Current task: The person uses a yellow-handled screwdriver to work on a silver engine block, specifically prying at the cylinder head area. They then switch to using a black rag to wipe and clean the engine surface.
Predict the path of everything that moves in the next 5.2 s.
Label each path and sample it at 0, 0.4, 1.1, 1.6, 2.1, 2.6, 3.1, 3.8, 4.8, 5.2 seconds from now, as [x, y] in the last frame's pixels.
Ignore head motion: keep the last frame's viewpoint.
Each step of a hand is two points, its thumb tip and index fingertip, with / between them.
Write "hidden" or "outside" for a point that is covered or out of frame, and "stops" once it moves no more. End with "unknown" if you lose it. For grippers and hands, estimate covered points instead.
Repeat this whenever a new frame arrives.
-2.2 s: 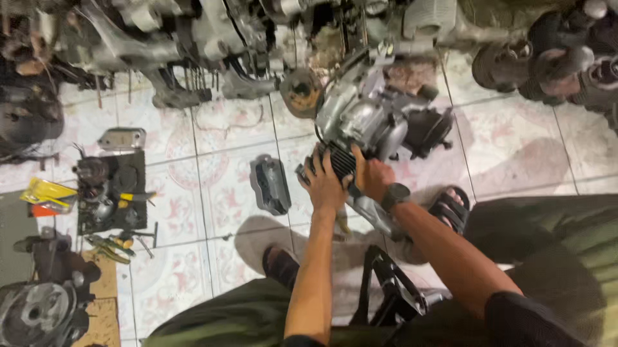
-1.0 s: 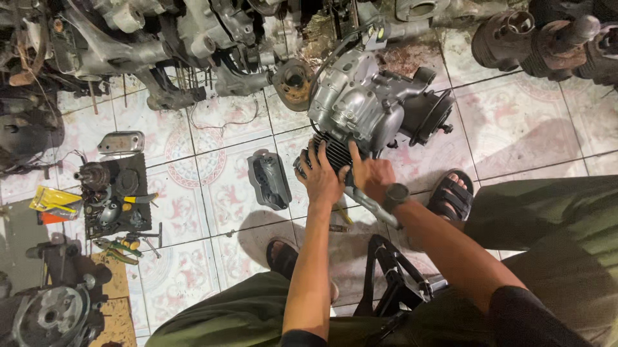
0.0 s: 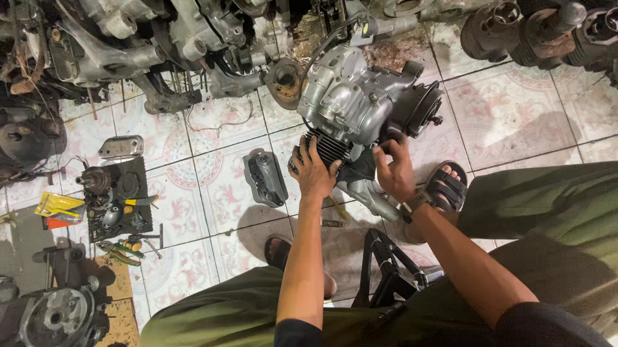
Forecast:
black rag: [363, 166] [351, 173] [350, 152] [354, 150] [351, 167] [346, 169] [347, 170] [348, 171] [363, 164] [365, 160]
left hand: [337, 158]/[313, 138] [339, 158]/[313, 137] [339, 158]/[313, 138] [337, 159]/[313, 138] [339, 156]/[312, 137] [339, 158]/[313, 137] [338, 158]/[314, 138] [339, 158]/[312, 139] [367, 172]/[365, 171] [363, 159]/[359, 158]
right hand: [377, 148]/[381, 155] [344, 159]/[347, 152] [343, 146]/[354, 142] [340, 162]/[340, 144] [343, 144]/[361, 154] [341, 164]/[335, 138] [349, 162]/[344, 145] [348, 151]/[346, 148] [371, 122]/[370, 137] [378, 151]/[381, 135]

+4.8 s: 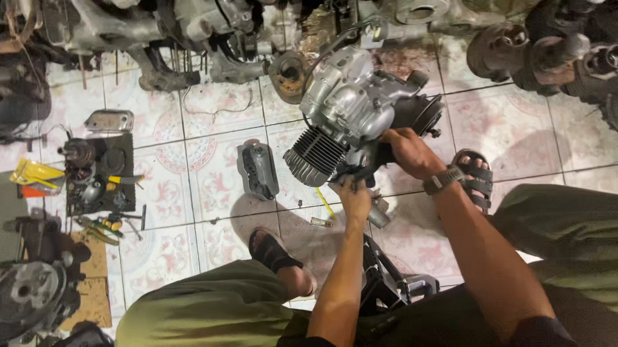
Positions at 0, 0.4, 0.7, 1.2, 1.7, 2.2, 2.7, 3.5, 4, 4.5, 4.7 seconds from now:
black rag: [359, 168] [361, 164] [350, 166] [349, 150] [349, 146] [351, 151] [351, 152] [368, 145] [362, 141] [379, 152] [370, 151]
left hand: [361, 176]/[359, 175] [359, 163]/[355, 160] [350, 169]/[336, 172] [346, 142]/[343, 145] [342, 141]/[344, 145] [352, 143]/[347, 146] [347, 145]/[343, 143] [374, 146]/[353, 140] [365, 145]/[349, 138] [390, 156]/[382, 152] [370, 157]/[364, 156]
right hand: [372, 127]/[369, 141] [375, 156]/[379, 141] [386, 139]/[384, 125] [384, 118]/[388, 95] [379, 113]/[379, 88] [395, 111]/[391, 112] [390, 126]/[390, 103] [382, 121]/[384, 98] [383, 126]/[389, 128] [381, 123]/[385, 120] [392, 119]/[391, 105]

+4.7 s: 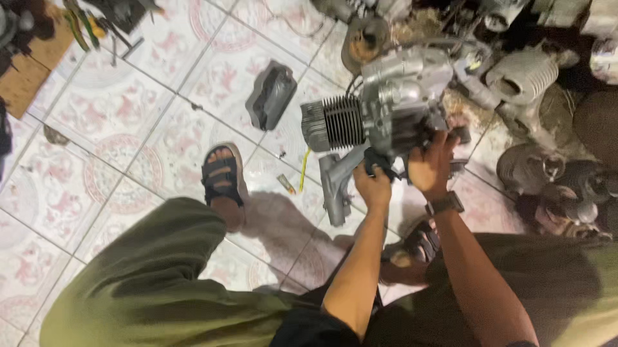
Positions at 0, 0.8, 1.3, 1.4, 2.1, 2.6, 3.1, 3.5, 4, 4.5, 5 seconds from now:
black rag: [380, 163] [369, 152] [358, 164] [358, 163] [376, 156] [376, 150] [386, 165] [379, 154] [372, 159] [368, 162] [372, 155]
left hand: [376, 168]/[371, 164] [374, 150]/[372, 155] [356, 168]/[354, 165] [358, 166]/[349, 162] [371, 152]/[376, 158] [378, 151]/[368, 140] [375, 153]/[367, 147] [377, 153]/[372, 155] [369, 156]/[369, 167] [370, 142]/[368, 152] [369, 136]/[369, 147]
right hand: [422, 152]/[431, 140] [413, 149]/[432, 133] [416, 148]/[437, 126] [420, 147]/[425, 140] [416, 151]/[425, 137] [412, 151]/[434, 129] [408, 152]/[431, 133] [408, 140]/[433, 122] [407, 153]/[433, 135] [410, 150]/[415, 150] [410, 143]/[438, 122]

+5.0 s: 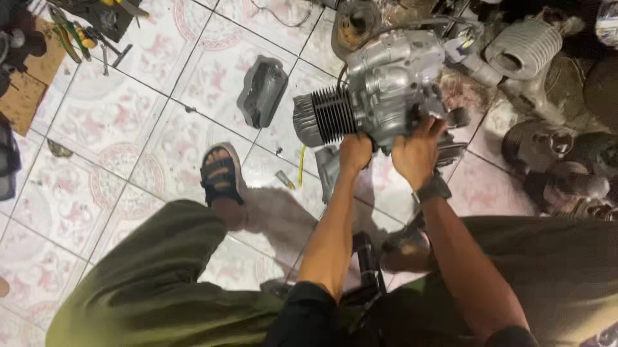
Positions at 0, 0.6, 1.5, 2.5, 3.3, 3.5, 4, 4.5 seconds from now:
silver engine block with finned cylinder: [391, 89] [389, 102] stops
left hand: [362, 133]/[364, 144] [368, 148]/[365, 155] [367, 159]/[356, 139] [372, 155]/[369, 133] [376, 150]/[370, 129] [371, 151]/[371, 130] [357, 151]/[362, 127] [346, 150]/[354, 129]
right hand: [403, 137]/[431, 113] [405, 150]/[429, 125] [405, 145]/[424, 121] [405, 146]/[425, 124] [403, 150]/[422, 127] [403, 151]/[424, 130] [403, 148]/[423, 125] [401, 150]/[422, 123]

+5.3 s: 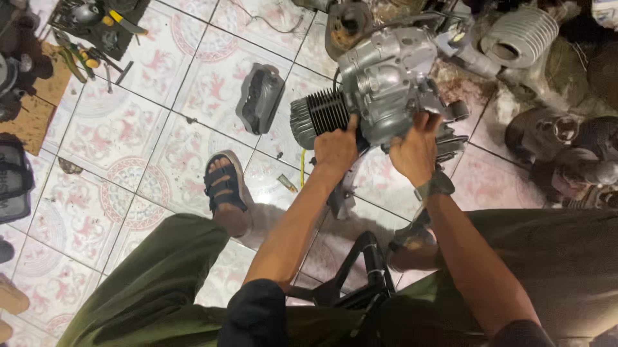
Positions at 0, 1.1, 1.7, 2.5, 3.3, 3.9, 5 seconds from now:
black rag: [360, 141] [383, 174] [406, 122] [404, 121] [412, 127] [393, 136] [390, 144]
left hand: [349, 145]/[351, 119] [371, 167]/[367, 168] [330, 116]/[310, 97] [330, 117]/[310, 101] [331, 116]/[312, 96] [358, 127]/[359, 97] [312, 101]/[304, 114]
right hand: [400, 139]/[422, 114] [386, 167]/[394, 164] [397, 120]/[406, 113] [399, 124]/[402, 115] [403, 126]/[419, 123] [390, 137]/[397, 133] [397, 137]/[400, 138]

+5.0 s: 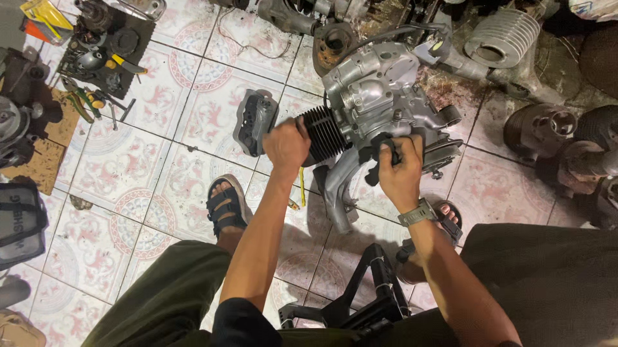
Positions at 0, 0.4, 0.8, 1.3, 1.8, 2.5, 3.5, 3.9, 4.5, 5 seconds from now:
black rag: [380, 154] [382, 156] [385, 158] [384, 156] [382, 155] [381, 155] [391, 154] [347, 159] [345, 158] [364, 165]
left hand: [302, 120]/[296, 133] [349, 142]/[345, 114] [341, 137]/[338, 117] [267, 127]/[267, 129] [346, 142]/[341, 114] [267, 108]/[257, 120] [306, 122]/[300, 118] [337, 131]/[333, 116] [341, 130]/[340, 116] [351, 129]/[348, 116]
right hand: [386, 147]/[389, 147] [389, 148]/[392, 150] [392, 149]/[396, 151] [391, 146]/[395, 146] [391, 147]/[394, 149] [388, 147]/[391, 148] [403, 142]/[406, 144] [358, 154]/[356, 151] [352, 150]/[356, 145] [376, 163]/[373, 162]

